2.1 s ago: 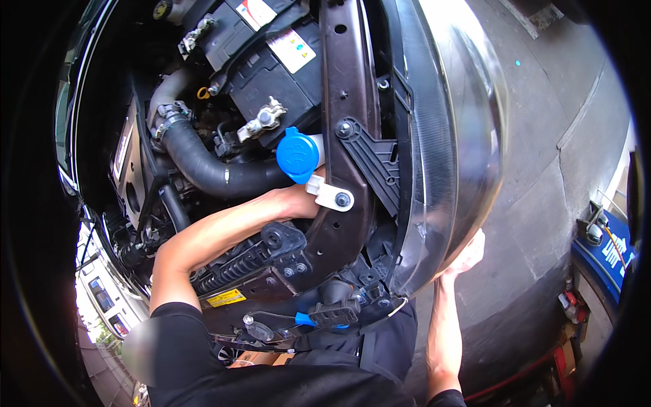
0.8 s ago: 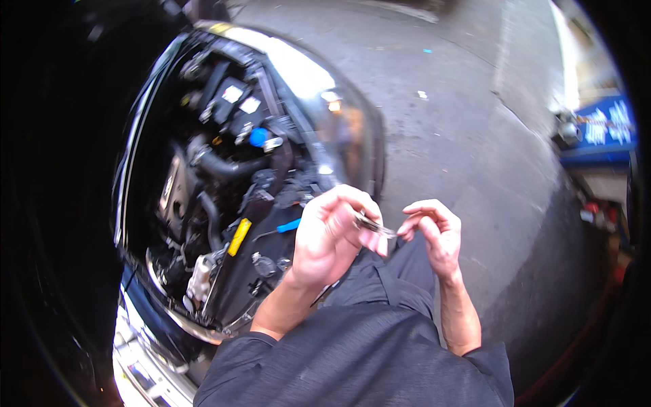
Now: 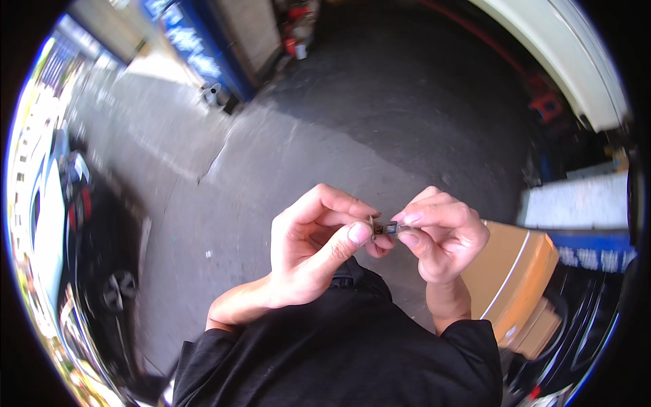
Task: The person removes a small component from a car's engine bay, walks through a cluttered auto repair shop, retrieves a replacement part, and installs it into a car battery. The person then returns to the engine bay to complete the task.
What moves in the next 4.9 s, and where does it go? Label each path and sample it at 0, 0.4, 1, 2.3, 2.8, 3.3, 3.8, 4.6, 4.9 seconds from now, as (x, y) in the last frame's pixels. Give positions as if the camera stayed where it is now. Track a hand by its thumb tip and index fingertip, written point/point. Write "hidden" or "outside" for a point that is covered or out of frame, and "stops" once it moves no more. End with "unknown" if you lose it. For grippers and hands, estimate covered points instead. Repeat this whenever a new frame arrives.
halogen headlight bulb: (387, 228) (572, 203) hidden (588, 176) hidden hidden hidden (587, 87) (585, 76)
left hand: (361, 226)/(364, 217) (564, 199)/(564, 190) unknown
right hand: (395, 231)/(411, 216) (577, 212)/(583, 200) (587, 283)/(584, 277) (593, 176)/(592, 178) (587, 128)/(586, 132) (561, 170)/(560, 172) (578, 158)/(578, 158) (588, 87)/(587, 87) (586, 76)/(585, 76)

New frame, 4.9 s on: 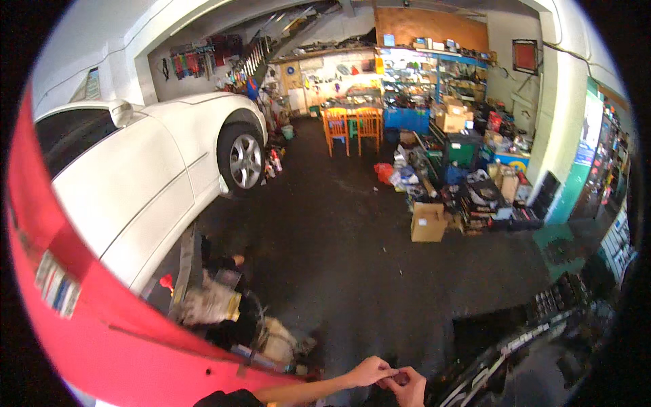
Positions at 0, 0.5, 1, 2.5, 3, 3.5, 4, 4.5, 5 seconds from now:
halogen headlight bulb: (393, 374) (361, 234) (345, 159) hidden hidden hidden hidden hidden hidden
left hand: (397, 371)/(390, 379) (359, 238)/(358, 244) (344, 161)/(346, 163) (280, 118)/(280, 120) (264, 121)/(265, 121) (249, 112)/(250, 113) (249, 114)/(251, 115) (253, 112)/(253, 114) (254, 114)/(255, 115)
right hand: (390, 379)/(395, 374) (360, 230)/(362, 229) (346, 155)/(346, 157) (282, 114)/(284, 115) (241, 91)/(241, 91) (227, 87)/(227, 86) (221, 82)/(221, 82) stops

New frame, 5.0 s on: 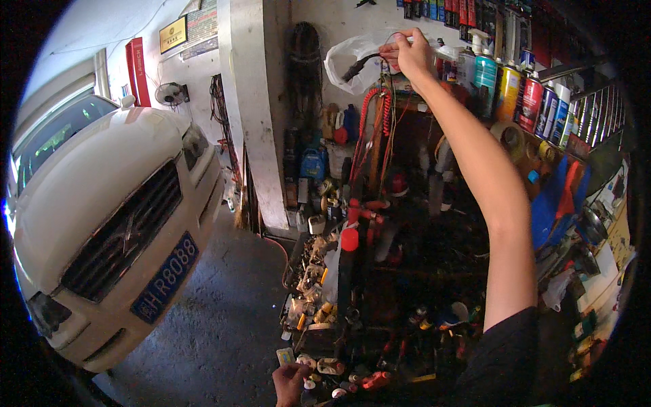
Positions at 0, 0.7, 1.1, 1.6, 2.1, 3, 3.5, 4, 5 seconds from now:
test lead wires with black probe: (376, 59) (366, 59) (368, 55) (372, 69) (469, 124) hidden hidden hidden hidden
left hand: (307, 368)/(306, 369) (302, 368)/(304, 368) (300, 371)/(301, 371) (311, 376)/(312, 378) (331, 387)/(332, 382) unknown
right hand: (396, 34)/(397, 35) (369, 27)/(367, 35) (376, 28)/(377, 32) (380, 32)/(384, 33) (511, 61)/(489, 56) unknown

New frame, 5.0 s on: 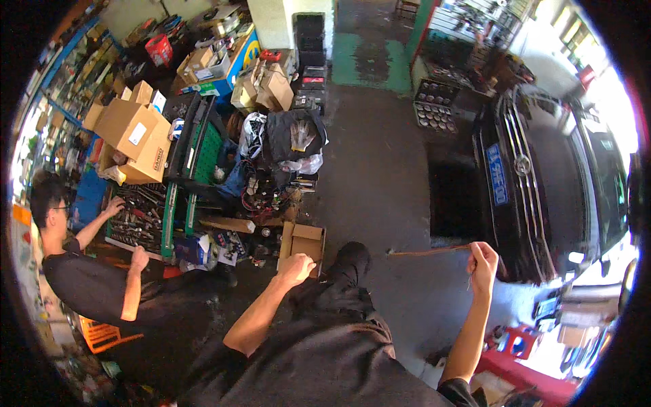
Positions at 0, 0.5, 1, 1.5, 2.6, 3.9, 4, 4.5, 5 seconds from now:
test lead wires with black probe: (432, 251) (418, 109) (369, 43) (336, 53) (327, 69) (310, 110) (311, 110) (312, 115) (316, 114)
left hand: (314, 265)/(308, 267) (389, 127)/(387, 135) (357, 61)/(363, 65) (326, 70)/(330, 70) (326, 76)/(327, 75) (311, 123)/(312, 120) (311, 123)/(312, 120) (311, 122)/(312, 124) (307, 126)/(307, 128)
right hand: (475, 243)/(472, 247) (453, 97)/(446, 99) (388, 38)/(386, 41) (347, 47)/(345, 50) (273, 61)/(271, 61) (307, 104)/(305, 107) (307, 106)/(306, 106) (306, 112)/(305, 113) (297, 116)/(294, 120)

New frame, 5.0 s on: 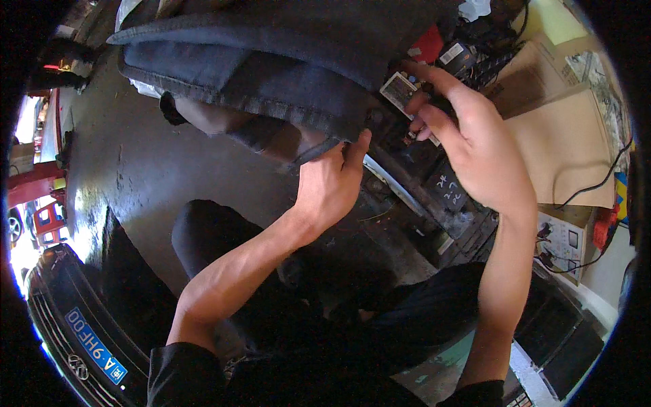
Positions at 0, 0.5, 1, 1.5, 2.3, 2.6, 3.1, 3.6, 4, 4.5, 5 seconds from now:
halogen headlight bulb: hidden hidden hidden hidden (312, 233) (346, 235) (460, 218) (467, 216) stops
test lead wires with black probe: (381, 209) (380, 205) (379, 205) (379, 216) (334, 207) (359, 228) (432, 286) (444, 263) (463, 240) (459, 235) (458, 237)
left hand: (364, 136)/(359, 136) (368, 142)/(360, 136) (370, 145)/(358, 137) (358, 150)/(354, 141) (315, 232)/(321, 221) (347, 232)/(355, 233) (454, 221)/(461, 212) (460, 215)/(470, 210) stops
right hand: (425, 106)/(410, 77) (391, 107)/(399, 90) (387, 117)/(391, 106) (372, 106)/(376, 97) (322, 201)/(326, 194) (360, 260)/(361, 259) (438, 307)/(446, 298) (452, 275)/(449, 271) (469, 243)/(465, 243) (464, 244)/(460, 244) (465, 244)/(460, 244)

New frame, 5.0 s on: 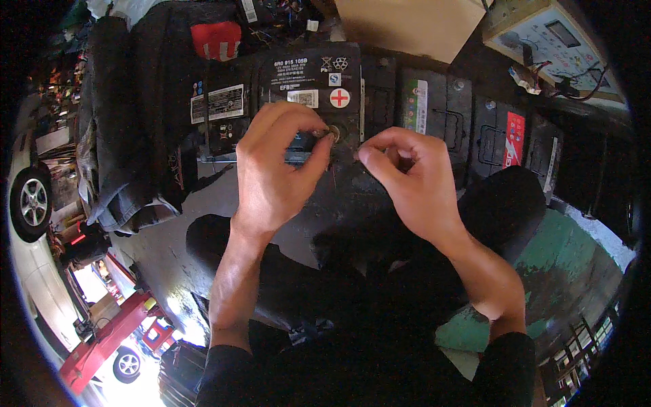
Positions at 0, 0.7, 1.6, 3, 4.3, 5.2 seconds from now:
halogen headlight bulb: (328, 133) (326, 133) (323, 132) (324, 131) (320, 238) hidden
test lead wires with black probe: (352, 154) (345, 157) (355, 153) (352, 153) (367, 174) hidden
left hand: (320, 139)/(317, 128) (320, 139)/(315, 128) (316, 137)/(312, 126) (318, 138)/(313, 129) (324, 239)/(321, 236) unknown
right hand: (368, 155)/(368, 157) (360, 154)/(363, 157) (365, 148)/(368, 155) (364, 152)/(367, 157) outside unknown

